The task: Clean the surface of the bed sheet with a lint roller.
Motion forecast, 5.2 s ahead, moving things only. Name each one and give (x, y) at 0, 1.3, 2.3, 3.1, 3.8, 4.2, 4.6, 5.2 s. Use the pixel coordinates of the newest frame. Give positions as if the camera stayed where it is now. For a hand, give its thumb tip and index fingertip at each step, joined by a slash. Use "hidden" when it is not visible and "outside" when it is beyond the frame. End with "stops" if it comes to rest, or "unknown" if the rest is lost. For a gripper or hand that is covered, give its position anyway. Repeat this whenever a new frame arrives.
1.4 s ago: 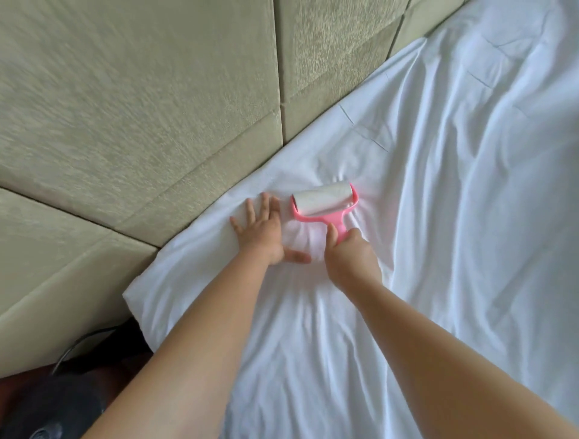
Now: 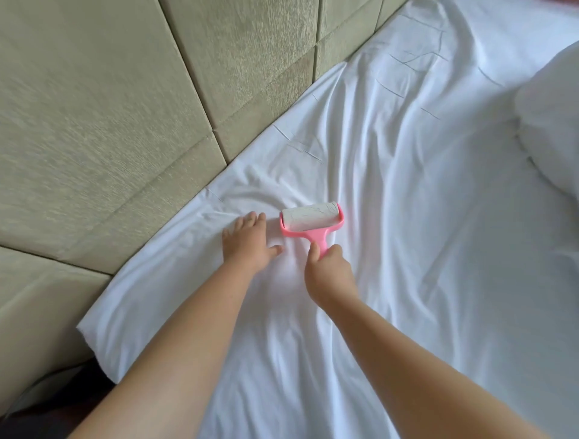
pink lint roller: (313, 225) (294, 136) (317, 224) (440, 242) (432, 182) (426, 148) (424, 132) (432, 167)
left hand: (282, 242)/(260, 209) (294, 199)/(259, 151) (307, 264)/(271, 213) (380, 262)/(367, 225) (394, 188)/(389, 165) (383, 164)/(373, 148) (381, 167)/(372, 150) (390, 171)/(386, 147)
right hand: (317, 241)/(321, 260) (293, 145)/(297, 162) (323, 238)/(325, 260) (445, 259)/(436, 279) (432, 193)/(426, 213) (426, 164)/(421, 182) (425, 146)/(421, 163) (434, 177)/(429, 196)

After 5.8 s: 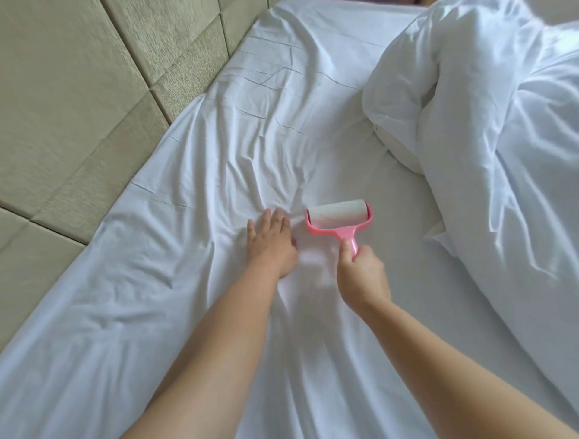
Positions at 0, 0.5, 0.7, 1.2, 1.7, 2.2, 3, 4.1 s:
pink lint roller: (340, 223) (336, 204) (333, 193) (326, 168) (332, 183) (355, 241) (374, 205) (372, 194)
left hand: (291, 234)/(284, 210) (326, 255)/(292, 198) (328, 244)/(293, 187) (323, 225)/(296, 167) (326, 239)/(294, 180) (337, 309)/(304, 236) (354, 268)/(322, 209) (351, 248)/(322, 197)
right hand: (348, 238)/(349, 260) (340, 215)/(342, 233) (336, 203)/(340, 218) (328, 177)/(333, 193) (338, 193)/(340, 209) (364, 255)/(365, 274) (379, 215)/(376, 235) (378, 205)/(375, 224)

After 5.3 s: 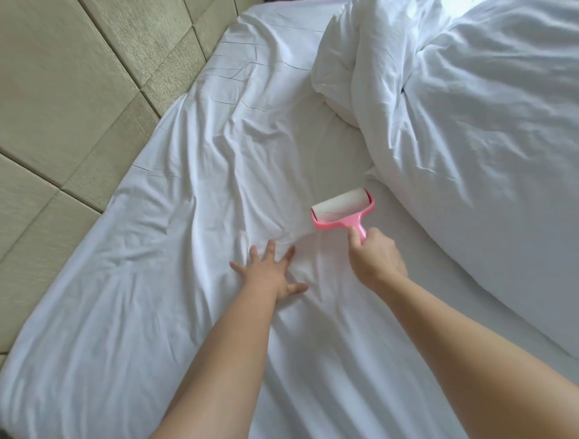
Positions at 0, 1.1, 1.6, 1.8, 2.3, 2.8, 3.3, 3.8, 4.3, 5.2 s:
pink lint roller: (346, 215) (306, 160) (302, 148) (304, 153) (317, 179) (339, 184) (327, 152) (330, 160) (346, 210) (348, 240)
left hand: (308, 284)/(293, 245) (310, 218)/(277, 170) (309, 209)/(278, 163) (308, 209)/(279, 161) (315, 219)/(278, 179) (324, 226)/(291, 178) (324, 213)/(293, 164) (324, 207)/(295, 159) (330, 248)/(300, 197) (328, 289)/(306, 226)
right hand: (356, 225)/(363, 242) (310, 171)/(317, 185) (306, 158)/(314, 172) (307, 162)/(315, 177) (325, 188)/(333, 205) (344, 194)/(349, 210) (332, 160)/(339, 175) (335, 169)/(342, 184) (353, 224)/(358, 241) (356, 261)/(364, 280)

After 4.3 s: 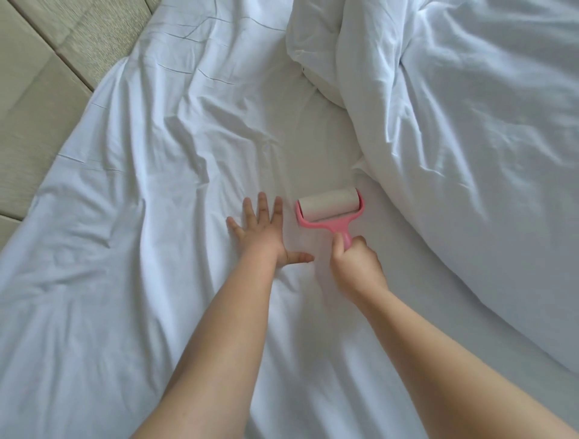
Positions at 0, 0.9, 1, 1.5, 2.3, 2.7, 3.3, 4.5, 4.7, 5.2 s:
pink lint roller: (332, 215) (335, 257) (331, 241) (325, 193) (325, 170) (330, 241) (350, 343) outside outside outside
left hand: (313, 258)/(276, 195) (312, 309)/(285, 232) (312, 304)/(289, 227) (312, 250)/(284, 181) (310, 225)/(284, 161) (310, 277)/(281, 209) (310, 401)/(280, 306) outside outside outside
right hand: (340, 233)/(346, 251) (346, 284)/(355, 305) (339, 268)/(348, 290) (328, 210)/(332, 229) (325, 183)/(329, 202) (332, 261)/(335, 280) (355, 378)/(361, 388) outside outside outside

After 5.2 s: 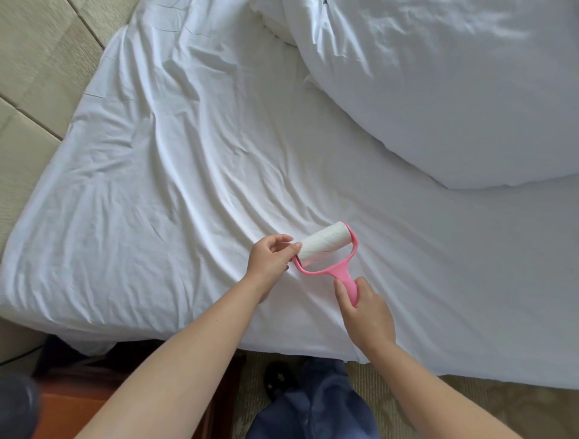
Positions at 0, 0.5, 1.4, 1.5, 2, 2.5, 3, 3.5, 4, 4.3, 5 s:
pink lint roller: (328, 255) (328, 249) (333, 238) (340, 233) (334, 212) (320, 179) (322, 170) (321, 194) (327, 202) (317, 177) (296, 133)
left hand: (298, 243)/(292, 240) (298, 243)/(285, 235) (314, 245)/(293, 232) (317, 237)/(300, 235) (313, 214)/(312, 215) (299, 184)/(296, 183) (301, 173)/(307, 168) (295, 198)/(289, 183) (303, 202)/(297, 193) (293, 180)/(290, 172) (275, 141)/(272, 135)
right hand: (340, 281)/(351, 302) (337, 277)/(353, 293) (343, 263)/(355, 281) (348, 258)/(357, 278) (338, 227)/(343, 246) (323, 192)/(331, 208) (326, 185)/(331, 203) (325, 214)/(331, 237) (332, 212)/(332, 235) (321, 184)/(320, 207) (299, 141)/(304, 158)

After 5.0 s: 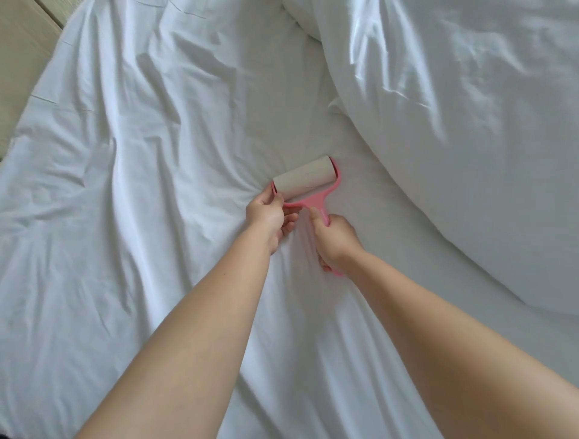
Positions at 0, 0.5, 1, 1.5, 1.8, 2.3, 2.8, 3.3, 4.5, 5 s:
pink lint roller: (308, 188) (298, 167) (316, 199) (384, 331) (399, 330) (355, 252) (310, 161) (318, 173) (457, 413) outside
left hand: (279, 195)/(277, 180) (270, 174)/(272, 161) (283, 203)/(281, 189) (344, 335)/(334, 311) (359, 334)/(340, 306) (320, 256)/(312, 238) (281, 171)/(275, 159) (289, 181)/(283, 170) (414, 419)/(393, 388) outside/(440, 430)
right hand: (312, 205)/(317, 234) (299, 182)/(300, 209) (318, 212)/(319, 241) (398, 356)/(407, 393) (424, 355)/(438, 395) (363, 267)/(368, 301) (314, 173)/(317, 202) (323, 185)/(329, 215) outside outside

